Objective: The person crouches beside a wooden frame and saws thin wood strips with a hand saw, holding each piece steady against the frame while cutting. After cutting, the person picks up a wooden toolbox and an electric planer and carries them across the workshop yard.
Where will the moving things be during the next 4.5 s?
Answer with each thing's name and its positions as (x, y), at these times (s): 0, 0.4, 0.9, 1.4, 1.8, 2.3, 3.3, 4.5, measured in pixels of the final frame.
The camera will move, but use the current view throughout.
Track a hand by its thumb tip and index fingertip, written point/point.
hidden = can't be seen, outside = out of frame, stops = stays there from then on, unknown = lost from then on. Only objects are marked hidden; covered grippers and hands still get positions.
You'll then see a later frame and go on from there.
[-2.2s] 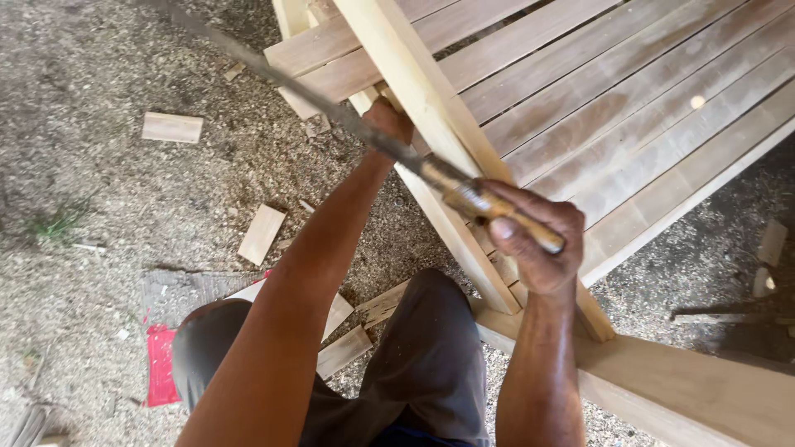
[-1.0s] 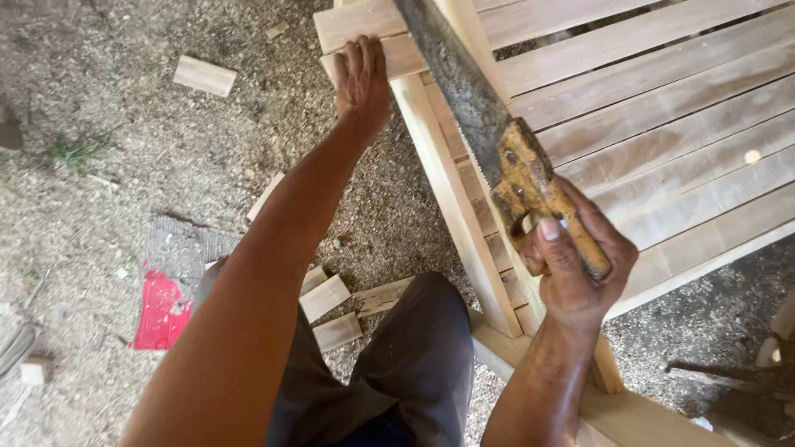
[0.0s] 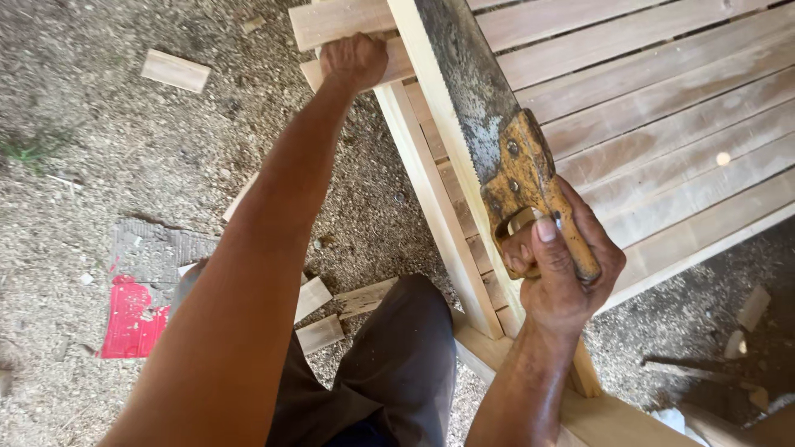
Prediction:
hand saw with wooden handle: (487, 112) (475, 118) (328, 173) (271, 196) (282, 213) (277, 206) (302, 260) (265, 161)
long thin wooden slat: (528, 22) (510, 32) (407, 81) (407, 83) (410, 83) stops
left hand: (378, 39)/(370, 66) (359, 52)/(347, 76) (259, 106)/(253, 136) (252, 107)/(246, 140) (255, 108)/(249, 140) (258, 111)/(250, 140) (263, 116)/(256, 142) (269, 119)/(261, 145)
right hand: (547, 223)/(554, 180) (530, 227)/(546, 183) (388, 272)/(389, 239) (316, 277)/(322, 244) (326, 307)/(334, 276) (316, 298)/(324, 266) (325, 313)/(331, 281) (304, 239)/(307, 212)

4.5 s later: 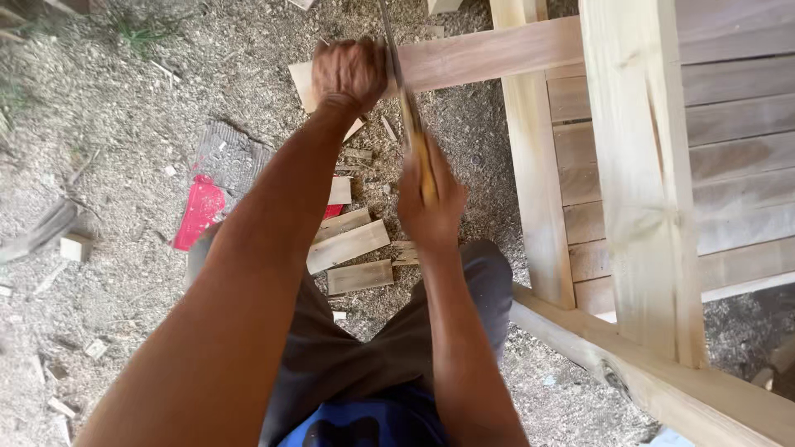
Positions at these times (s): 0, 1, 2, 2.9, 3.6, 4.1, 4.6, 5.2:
hand saw with wooden handle: (402, 87) (426, 192) (430, 207) (445, 168) (467, 253) (424, 148) (632, 106) (631, 36)
long thin wooden slat: (547, 45) (548, 50) (554, 60) (554, 95) (565, 84) (569, 78) (741, 38) outside
short wood offcut: hidden hidden hidden hidden hidden (273, 110) (256, 163) (256, 163)
left hand: (385, 52)/(369, 77) (387, 52)/(374, 78) (388, 61)/(375, 90) (422, 111)/(405, 130) (397, 87)/(383, 110) (373, 58)/(350, 58) (475, 79)/(470, 65) (529, 18)/(517, 15)
right hand: (417, 174)/(426, 148) (439, 260)/(447, 231) (452, 305)/(463, 275) (473, 245)/(481, 217) (503, 339)/(512, 301) (460, 238)/(469, 208) (654, 191)/(689, 149) (706, 179)/(706, 136)

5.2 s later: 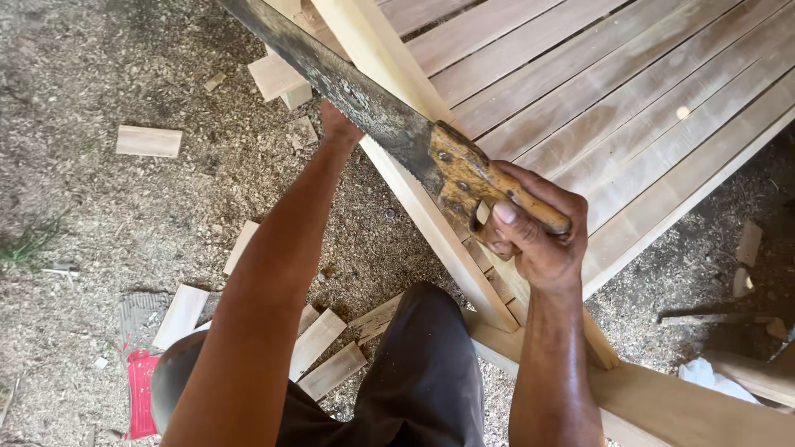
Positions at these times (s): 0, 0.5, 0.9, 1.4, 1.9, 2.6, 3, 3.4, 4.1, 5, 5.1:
hand saw with wooden handle: (391, 124) (385, 128) (385, 128) (394, 130) (409, 106) (369, 140) (367, 139) (367, 135) (312, 169) (260, 200) (261, 198)
long thin wooden slat: (283, 71) (283, 71) (283, 71) (283, 71) (283, 71) (332, 48) (414, 11) (410, 15) (304, 77) (294, 79) (290, 79)
left hand: (362, 89)/(353, 89) (369, 81)/(364, 80) (385, 85)/(377, 82) (375, 68)/(365, 65) (365, 82)/(365, 74) (313, 48)/(298, 54) (305, 40)/(307, 65) (308, 41)/(303, 64) (196, 104)/(196, 132) (193, 110)/(201, 135) (195, 108)/(202, 134)
right hand: (503, 212)/(496, 168) (488, 216)/(490, 171) (484, 217)/(488, 171) (496, 212)/(496, 165) (541, 177)/(515, 150) (498, 220)/(491, 179) (479, 240)/(490, 187) (481, 234)/(483, 186) (379, 253)/(381, 225) (319, 272)/(320, 243) (318, 271)/(319, 242)

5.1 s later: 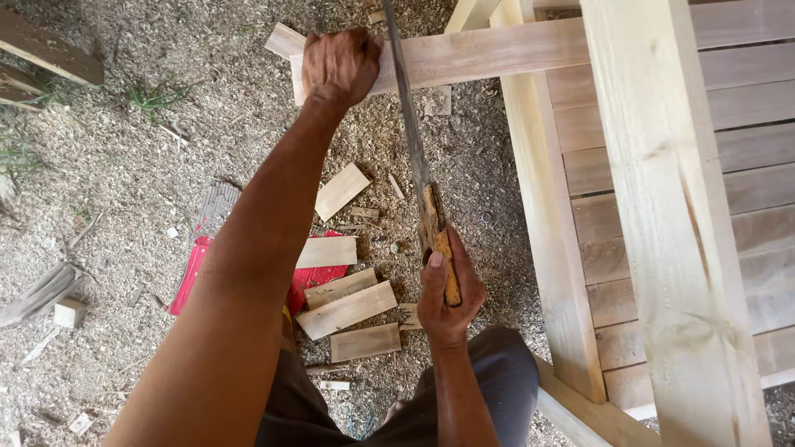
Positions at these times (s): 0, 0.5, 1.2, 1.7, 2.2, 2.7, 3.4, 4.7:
hand saw with wooden handle: (417, 155) (413, 172) (423, 234) (419, 228) (420, 223) (414, 171) (411, 175) (411, 145)
long thin wooden slat: (540, 46) (538, 47) (540, 39) (541, 35) (538, 40) (537, 38) (563, 23) (555, 39)
left hand: (374, 38)/(366, 66) (378, 38)/(368, 64) (382, 39)/(366, 65) (374, 49)/(363, 72) (380, 49)/(368, 63) (384, 56)/(371, 78) (379, 56)/(366, 81) (439, 100)/(435, 55)
right hand: (441, 255)/(449, 225) (439, 278)/(446, 250) (439, 302)/(448, 273) (423, 291)/(434, 256) (422, 240)/(430, 212) (421, 221)/(425, 196) (409, 200)/(421, 172) (416, 198)/(427, 170)

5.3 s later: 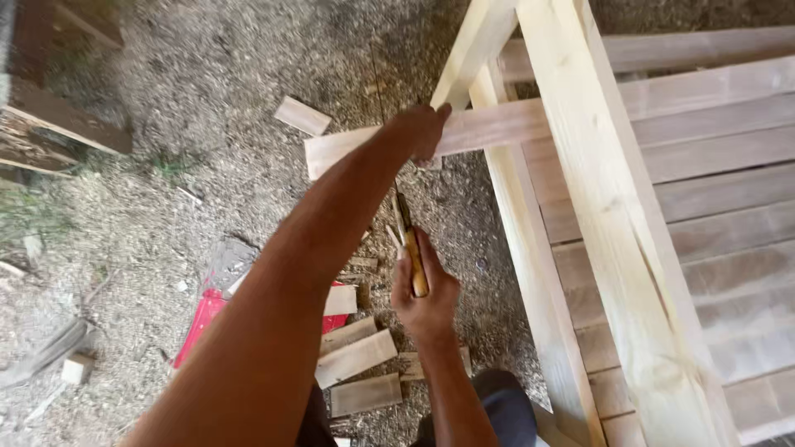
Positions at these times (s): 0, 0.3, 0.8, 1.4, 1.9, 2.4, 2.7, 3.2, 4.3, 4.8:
hand saw with wooden handle: (399, 205) (432, 320) (407, 254) (420, 286) (417, 290) (423, 294) (428, 269) outside hidden outside
long thin wooden slat: (522, 122) (523, 126) (511, 110) (622, 99) (606, 97) (518, 119) hidden hidden hidden hidden
short wood offcut: (333, 154) (335, 162) (330, 179) (324, 200) (324, 200) (324, 200) (324, 200) (324, 200) hidden hidden
left hand: (435, 162)/(433, 127) (437, 167)/(435, 132) (430, 130)/(410, 92) (494, 125)/(482, 88) (519, 124)/(508, 86) (522, 101)/(515, 73) (486, 149)/(481, 116) (315, 81)/(307, 90) outside outside
right hand: (412, 280)/(419, 255) (430, 344)/(438, 321) (423, 329)/(433, 304) (413, 355)/(426, 331) (403, 355)/(418, 332) (409, 356)/(423, 335) (427, 313)/(434, 294) (264, 214)/(295, 130) unknown

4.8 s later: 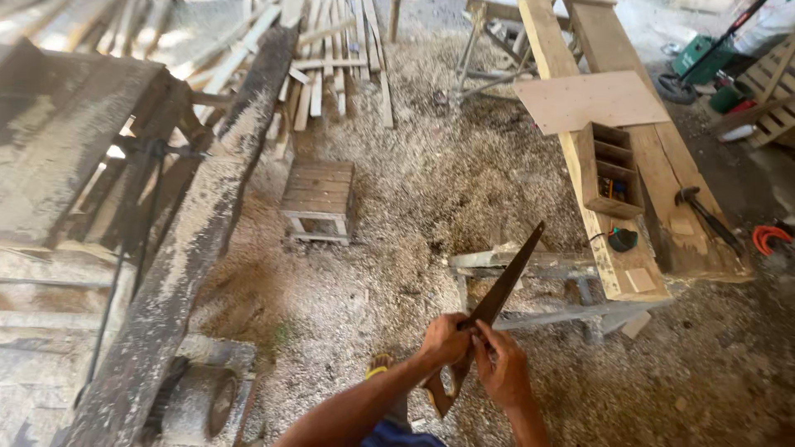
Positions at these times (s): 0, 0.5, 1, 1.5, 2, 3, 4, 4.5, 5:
hand saw with wooden handle: (484, 317) (525, 258) (565, 232) (626, 226) (661, 208) (663, 164) stops
wooden toolbox with compartments: (611, 170) (611, 170) (611, 170) (611, 170) (611, 170) (592, 178) (624, 203) (655, 309) (760, 402)
black claw hammer: (708, 217) (708, 217) (708, 217) (708, 217) (708, 217) (676, 226) (682, 218) (716, 287) outside
left hand: (472, 332)/(471, 325) (509, 280)/(509, 282) (543, 255)/(536, 255) (591, 261)/(590, 261) (637, 228)/(623, 226) (604, 204)/(596, 193) (640, 225)/(621, 215) (652, 296)/(642, 299) (723, 369)/(713, 374)
right hand: (479, 341)/(481, 321) (519, 297)/(524, 280) (557, 271)/(554, 257) (618, 249)/(649, 239) (654, 243)/(651, 246) (654, 236)/(669, 232) (631, 197)/(624, 209) (626, 285)/(622, 287) (710, 364)/(687, 359)

